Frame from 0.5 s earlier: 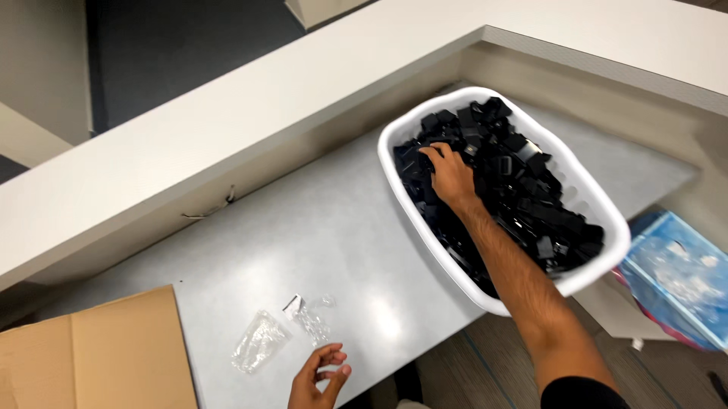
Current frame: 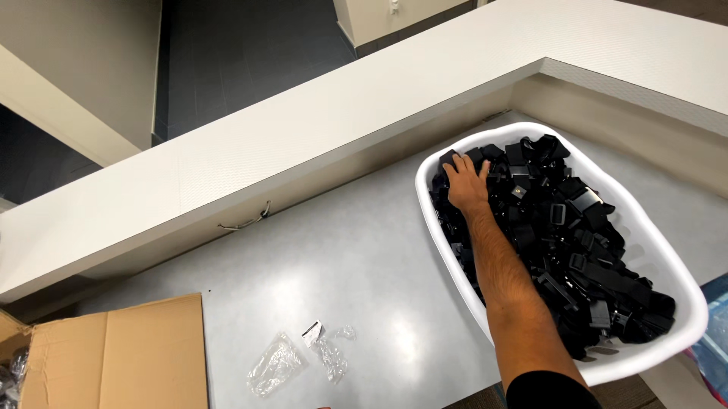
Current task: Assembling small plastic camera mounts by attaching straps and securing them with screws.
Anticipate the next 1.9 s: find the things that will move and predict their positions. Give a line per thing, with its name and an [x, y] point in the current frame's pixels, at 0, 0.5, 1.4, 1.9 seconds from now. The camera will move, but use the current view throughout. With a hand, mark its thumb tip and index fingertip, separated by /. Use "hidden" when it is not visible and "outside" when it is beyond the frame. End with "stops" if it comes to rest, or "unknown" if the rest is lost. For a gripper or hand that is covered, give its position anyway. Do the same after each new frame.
black camera mount with strap: [452, 166] [432, 176] [367, 203] hidden
small clear plastic bag with black-striped label: [325, 350] [325, 350] [325, 350] [325, 335]
right hand: [450, 184]/[443, 163] [433, 204]/[429, 180] [326, 357]/[334, 329] [328, 356]/[312, 327]

